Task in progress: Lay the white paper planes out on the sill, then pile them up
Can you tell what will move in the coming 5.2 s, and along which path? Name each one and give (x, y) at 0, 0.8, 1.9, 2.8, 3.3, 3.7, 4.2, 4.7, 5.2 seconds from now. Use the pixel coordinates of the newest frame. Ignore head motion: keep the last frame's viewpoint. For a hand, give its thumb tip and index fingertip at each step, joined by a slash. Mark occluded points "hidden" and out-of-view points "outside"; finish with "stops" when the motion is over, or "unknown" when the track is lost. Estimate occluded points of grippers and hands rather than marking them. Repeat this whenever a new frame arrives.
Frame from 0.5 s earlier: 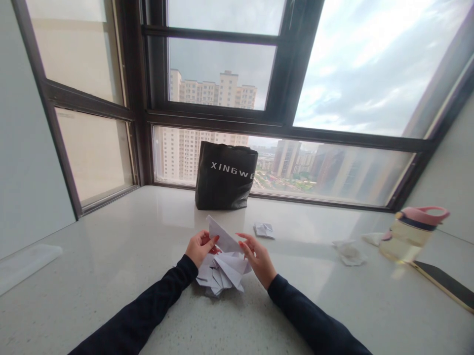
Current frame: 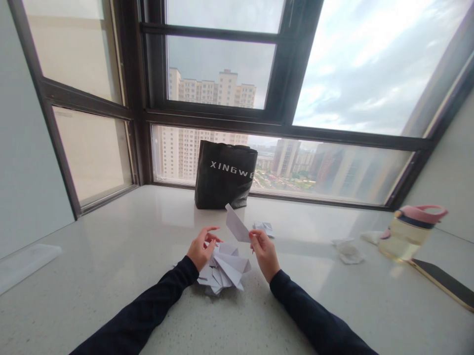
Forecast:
white paper plane: (237, 225) (227, 240) (244, 224) (231, 268) stops
white paper plane: (233, 267) (233, 270) (217, 224) (222, 219) (240, 242) (243, 245) (274, 244) (272, 246) (271, 247)
left hand: (215, 242)/(218, 231) (223, 259)/(220, 243) (204, 227)/(204, 225) (214, 232)/(210, 226) (228, 250)/(228, 240) (228, 251)/(229, 239) (215, 251)/(226, 244) (213, 251)/(225, 244) (211, 248)/(221, 241)
right hand: (250, 236)/(248, 236) (238, 246)/(239, 249) (252, 235)/(251, 234) (233, 249)/(229, 245) (243, 242)/(243, 242) (248, 242)/(244, 241) (276, 241)/(281, 246) unknown

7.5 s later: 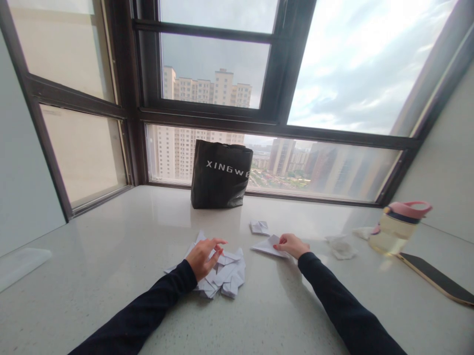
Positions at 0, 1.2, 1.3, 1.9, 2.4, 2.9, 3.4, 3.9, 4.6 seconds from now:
long folded white paper boat: (228, 257) (225, 257) (225, 257) (223, 232) (226, 238) (274, 269) stops
long folded white paper boat: hidden hidden hidden (234, 267) (234, 267) (234, 267) (234, 267) (234, 267) (233, 249)
left hand: (220, 252)/(227, 246) (222, 265)/(220, 250) (220, 266)/(221, 251) (214, 239)/(218, 239) (225, 251)/(223, 242) (210, 248)/(218, 244) (211, 247)/(215, 244) (233, 280)/(217, 277) (223, 251)/(215, 255)
right hand: (276, 247)/(280, 248) (272, 224)/(272, 221) (266, 226)/(265, 222) (248, 234)/(245, 231) (237, 247)/(239, 248) (285, 267)/(288, 267) (287, 270)/(293, 265) (284, 271)/(295, 263) (285, 273)/(298, 271)

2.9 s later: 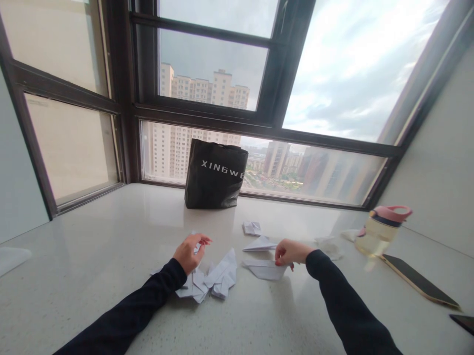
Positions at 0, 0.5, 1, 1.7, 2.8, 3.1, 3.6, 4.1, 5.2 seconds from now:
long folded white paper boat: (224, 266) (224, 266) (224, 266) (225, 249) (264, 255) (264, 260) (266, 266) stops
angular white origami figure: (221, 287) (221, 287) (221, 287) (221, 287) (221, 287) (221, 287) (221, 287) (221, 287) (218, 266)
left hand: (202, 249)/(210, 244) (203, 247)/(207, 244) (224, 280)/(208, 277) (215, 252)/(207, 256) (217, 254)/(219, 250) (215, 251)/(217, 251) (215, 252)/(217, 253) (215, 252)/(216, 254) (221, 277)/(217, 262)
right hand: (276, 267)/(279, 267) (277, 271)/(283, 265) (275, 271)/(285, 263) (276, 274)/(288, 272) (276, 262)/(278, 259) (279, 269)/(280, 266) (278, 273)/(281, 269) (277, 275)/(282, 271) (279, 272)/(283, 261)

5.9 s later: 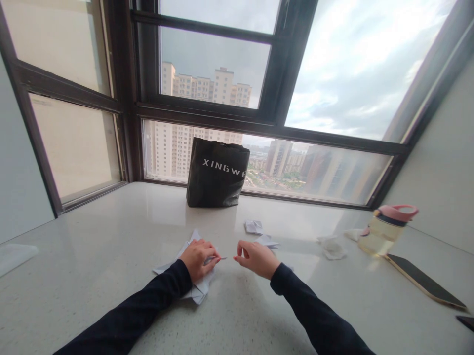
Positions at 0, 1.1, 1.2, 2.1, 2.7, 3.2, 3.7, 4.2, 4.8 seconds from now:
angular white origami figure: (216, 259) (267, 263) (276, 285) (275, 286) (274, 287) (274, 287) (274, 287) hidden hidden
angular white origami figure: hidden (204, 277) (204, 277) (207, 275) (216, 270) (221, 271) (284, 275) (278, 287) (277, 287)
left hand: (218, 261)/(219, 260) (201, 227)/(205, 237) (200, 228)/(202, 237) (217, 275)/(207, 266) (223, 255)/(216, 257) (226, 260)/(218, 261) (219, 253)/(211, 256) (215, 249)/(206, 254) (193, 228)/(187, 242)
right hand: (237, 257)/(240, 256) (270, 271)/(278, 283) (279, 289)/(292, 303) (242, 281)/(251, 284) (226, 273)/(229, 277) (227, 283)/(232, 288) (289, 286)/(289, 304) (285, 299)/(297, 332) (207, 290)/(217, 287)

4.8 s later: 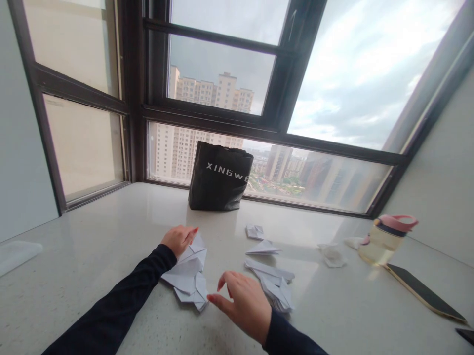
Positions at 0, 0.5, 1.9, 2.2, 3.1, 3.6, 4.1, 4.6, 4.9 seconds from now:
white paper plane: (182, 276) (178, 285) (265, 230) (267, 246) (268, 256) (264, 255) (263, 250) (271, 246) (271, 246)
left hand: (196, 231)/(189, 244) (198, 231)/(192, 244) (211, 245)/(208, 256) (211, 246)/(207, 257) (211, 246)/(207, 257) (211, 246)/(207, 258) (204, 237)/(203, 244) (205, 262)/(194, 249) (207, 243)/(198, 232)
right hand: (210, 294)/(219, 291) (190, 271)/(196, 263) (269, 230)/(276, 233) (270, 245)/(278, 247) (265, 258)/(261, 244) (265, 265)/(262, 255) (259, 255)/(261, 249) (247, 238)/(251, 237) (230, 237)/(234, 236)

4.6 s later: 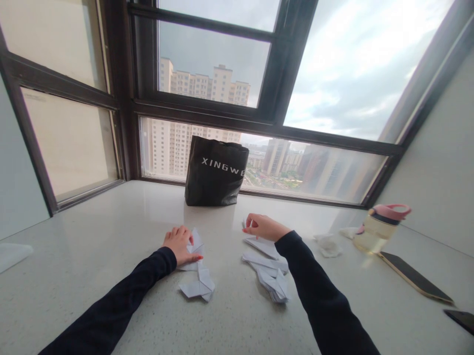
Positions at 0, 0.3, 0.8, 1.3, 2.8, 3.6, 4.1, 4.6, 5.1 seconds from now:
small square white origami: (195, 242) (197, 236) (210, 240) (211, 231) hidden (252, 225) stops
long folded white paper boat: (190, 264) (190, 264) hidden hidden (189, 247) (207, 235) (226, 249) stops
left hand: (202, 257)/(190, 245) (203, 238)/(194, 228) (210, 247)/(213, 237) (206, 242)/(208, 248) (189, 235)/(190, 228) (207, 238)/(205, 223) (217, 251)/(221, 238) (218, 253)/(220, 252) (218, 259)/(225, 253)
right hand: (244, 232)/(247, 231) (226, 232)/(230, 231) (211, 239)/(212, 237) (219, 243)/(216, 220) unknown

